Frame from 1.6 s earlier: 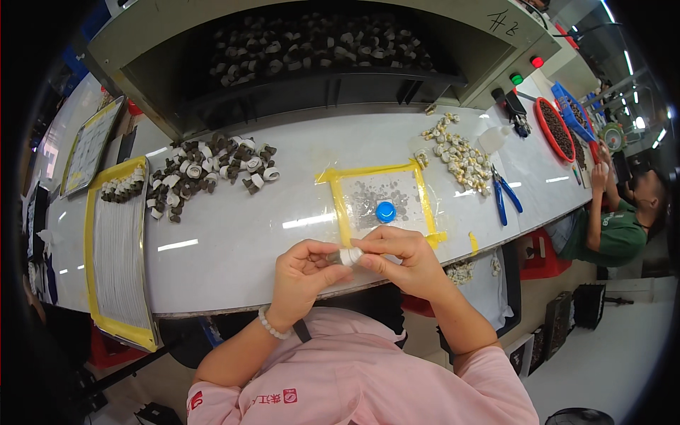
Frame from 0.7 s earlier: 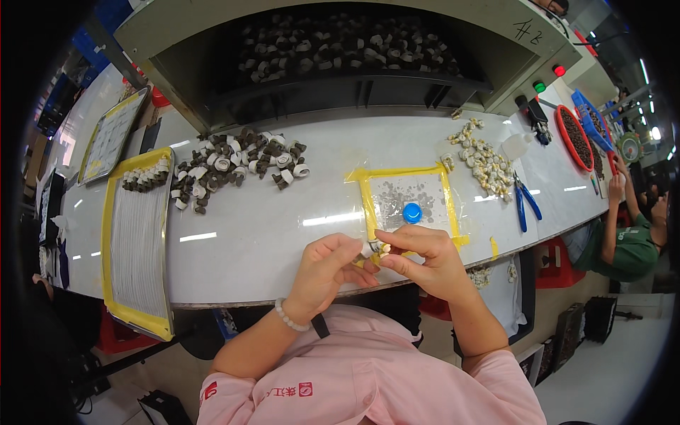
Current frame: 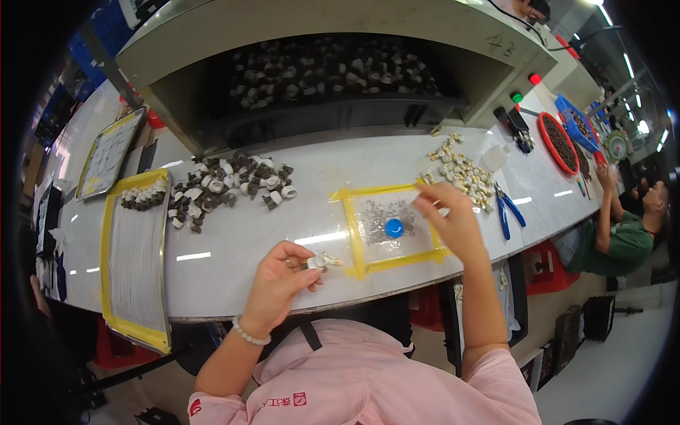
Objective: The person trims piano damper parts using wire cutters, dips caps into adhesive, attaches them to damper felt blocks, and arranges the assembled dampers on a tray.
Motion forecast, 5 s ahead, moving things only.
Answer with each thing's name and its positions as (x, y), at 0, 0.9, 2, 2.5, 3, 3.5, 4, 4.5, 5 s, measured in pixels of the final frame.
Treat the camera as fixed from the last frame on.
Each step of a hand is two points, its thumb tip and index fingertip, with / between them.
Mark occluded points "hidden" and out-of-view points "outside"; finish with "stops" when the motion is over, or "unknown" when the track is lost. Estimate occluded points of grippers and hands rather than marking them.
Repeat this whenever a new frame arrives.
white and dark damper block: (314, 262) (126, 199) hidden hidden hidden hidden hidden hidden hidden
white and dark damper block: hidden hidden (309, 266) (336, 268) (345, 277) (345, 276) (347, 277) (350, 270) (176, 250)
white and gold cap: hidden (453, 212) (400, 227) (401, 228) (382, 261) (365, 272) (356, 273) (363, 268) (183, 240)
left hand: (313, 270)/(310, 256) (129, 201)/(122, 193) (311, 278)/(314, 259) (338, 278)/(344, 257) (337, 282)/(341, 268) (334, 281)/(339, 267) (337, 281)/(343, 270) (342, 275)/(344, 262) (180, 260)/(173, 246)
right hand: (418, 205)/(419, 189) (454, 218)/(456, 205) (404, 233)/(403, 220) (407, 235)/(405, 223) (384, 270)/(379, 250) (368, 282)/(359, 260) (360, 284)/(353, 265) (382, 254)/(376, 238) (449, 176)/(447, 167)

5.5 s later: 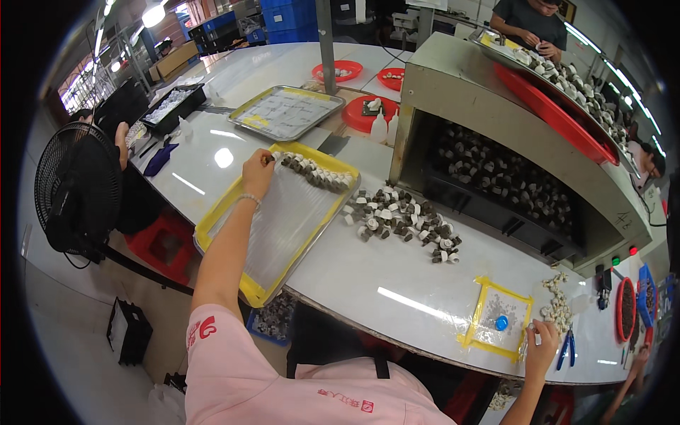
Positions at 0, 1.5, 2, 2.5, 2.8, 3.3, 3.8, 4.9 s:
white and dark damper block: hidden (444, 316) (451, 323) (460, 333) (463, 333) (462, 338) (461, 339) (274, 169)
white and gold cap: (532, 328) (506, 327) (502, 322) (503, 322) (496, 331) (473, 339) (473, 341) (283, 164)
left hand: (273, 161)/(268, 154) (434, 312)/(447, 306) (439, 323)/(453, 314) (451, 330)/(459, 320) (453, 332)/(461, 323) (453, 337)/(461, 328) (454, 338)/(462, 330) (278, 172)/(274, 165)
right hand: (531, 333)/(537, 323) (507, 334)/(512, 322) (504, 329)/(507, 321) (504, 330)/(506, 321) (494, 339)/(499, 325) (472, 347)/(476, 331) (477, 347)/(478, 334) (526, 345)/(530, 337)

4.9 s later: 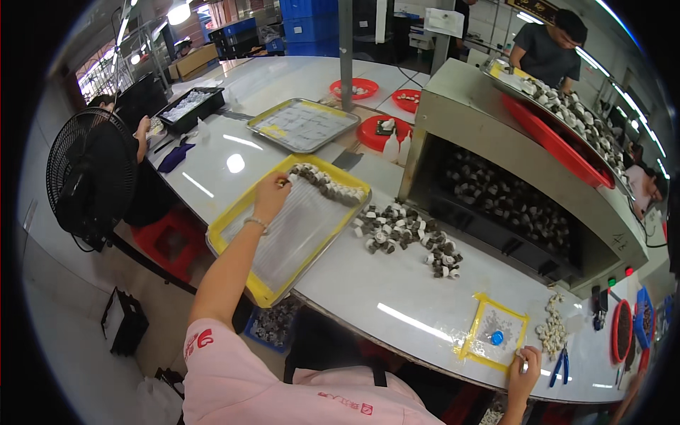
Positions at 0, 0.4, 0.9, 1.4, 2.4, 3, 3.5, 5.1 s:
white and dark damper block: hidden hidden hidden (423, 280) (441, 328) (446, 340) (447, 338) (421, 307)
white and dark damper block: hidden hidden hidden (456, 286) (456, 286) (456, 286) (456, 286) (457, 340)
white and gold cap: (520, 354) (517, 354) (516, 353) (504, 344) (502, 337) (472, 346) (475, 344) (466, 351)
left hand: (289, 184)/(285, 177) (284, 167)/(284, 163) (392, 251)/(397, 232) (412, 286)/(424, 276) (436, 316)/(441, 324) (438, 328)/(448, 331) (439, 326)/(449, 331) (438, 343)/(453, 330)
right hand: (519, 360)/(524, 353) (516, 361)/(520, 352) (513, 358)/(519, 346) (502, 351)/(508, 341) (500, 344)/(506, 333) (471, 354)/(477, 340) (473, 351)/(478, 337) (467, 358)/(473, 344)

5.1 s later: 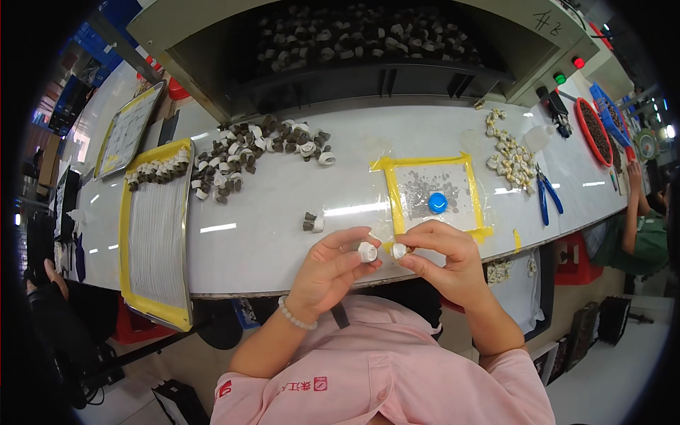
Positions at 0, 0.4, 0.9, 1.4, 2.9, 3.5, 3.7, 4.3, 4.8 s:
blue-handled wire cutters: (545, 191) (545, 191) (545, 191) (545, 191) (545, 191) (543, 185) (545, 183) (565, 200) (510, 222)
white and dark damper block: (367, 252) (367, 255) (365, 253) (378, 257) (377, 250) (131, 209) (135, 200) (184, 187) (179, 192)
white and gold cap: (399, 251) (386, 256) (380, 254) (391, 255) (389, 249) (134, 199) (138, 192) (189, 177) (181, 181)
left hand: (357, 257)/(367, 229) (351, 258)/(359, 239) (350, 256)/(356, 241) (367, 262)/(371, 249) (367, 254)/(370, 239) (134, 212)/(130, 208) (138, 201)/(133, 200) (188, 192)/(179, 188) (300, 242)/(292, 211)
right hand: (406, 259)/(402, 237) (391, 268)/(383, 244) (385, 270)/(379, 243) (397, 267)/(391, 247) (400, 260)/(394, 237) (544, 199)/(552, 183) (548, 196)/(554, 182) (557, 199)/(569, 192) (493, 226)/(501, 203)

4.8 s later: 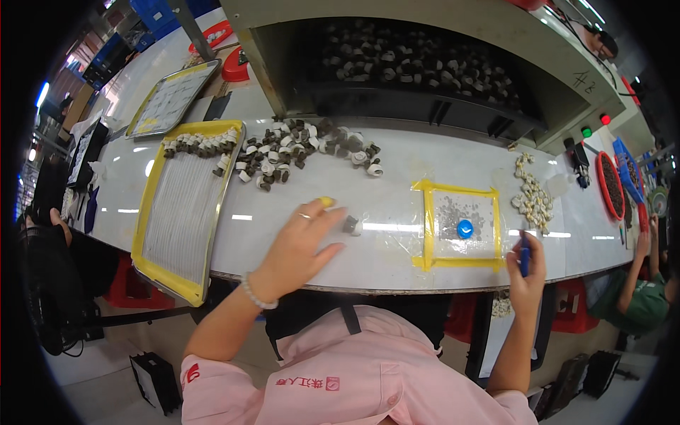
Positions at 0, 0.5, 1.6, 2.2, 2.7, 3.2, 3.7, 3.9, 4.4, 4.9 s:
blue-handled wire cutters: (525, 255) (430, 265) (430, 261) (418, 264) (428, 262) (427, 253) (420, 259) stops
white and dark damper block: (352, 225) (372, 256) (373, 261) (372, 261) (369, 260) (369, 259) (369, 257) (370, 258) stops
left hand: (337, 241)/(338, 210) (375, 271)/(376, 246) (372, 271)/(373, 252) (373, 271)/(371, 253) (370, 271)/(366, 251) (380, 274)/(365, 250) (379, 274)/(381, 247) (377, 276)/(383, 246) (375, 269)/(370, 242) (370, 268)/(368, 242)
right hand: (509, 258)/(519, 238) (440, 280)/(432, 246) (436, 269)/(425, 236) (434, 278)/(424, 250) (440, 274)/(428, 240) (443, 263)/(427, 230) (435, 270)/(422, 241) (435, 268)/(422, 239) (434, 274)/(418, 242) (429, 273)/(421, 234)

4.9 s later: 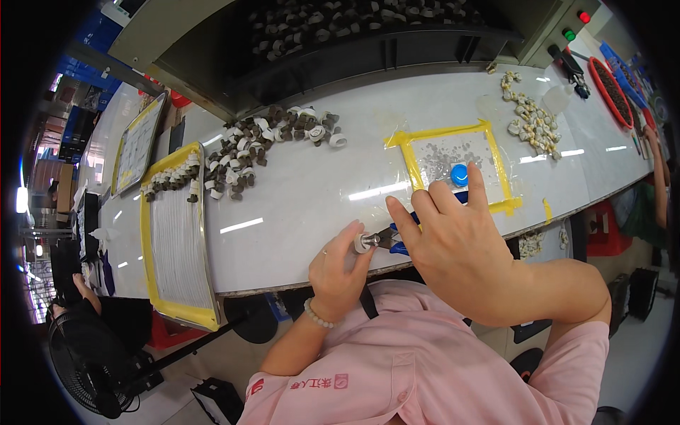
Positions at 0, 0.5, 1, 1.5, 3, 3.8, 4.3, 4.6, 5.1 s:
blue-handled wire cutters: (392, 239) (389, 244) (386, 245) (388, 244) (390, 244) (568, 137) (578, 150) (586, 156) (586, 156)
white and dark damper block: (361, 243) (362, 245) (362, 247) (360, 245) (353, 246) (367, 224) (370, 225) (372, 227) (388, 217)
white and gold cap: hidden hidden hidden hidden hidden hidden hidden (546, 144) (493, 169)
left hand: (366, 246)/(351, 221) (363, 246)/(349, 225) (366, 249)/(352, 228) (363, 249)/(351, 230) (363, 249)/(340, 228) (372, 237)/(367, 212) (374, 236)/(363, 212) (377, 240)/(367, 221) (383, 228)/(384, 205)
right hand: (425, 241)/(402, 199) (423, 251)/(402, 208) (429, 251)/(399, 217) (427, 251)/(398, 218) (426, 255)/(394, 217) (563, 143)/(572, 133) (566, 148)/(570, 132) (545, 155)/(546, 140) (496, 180)/(497, 168)

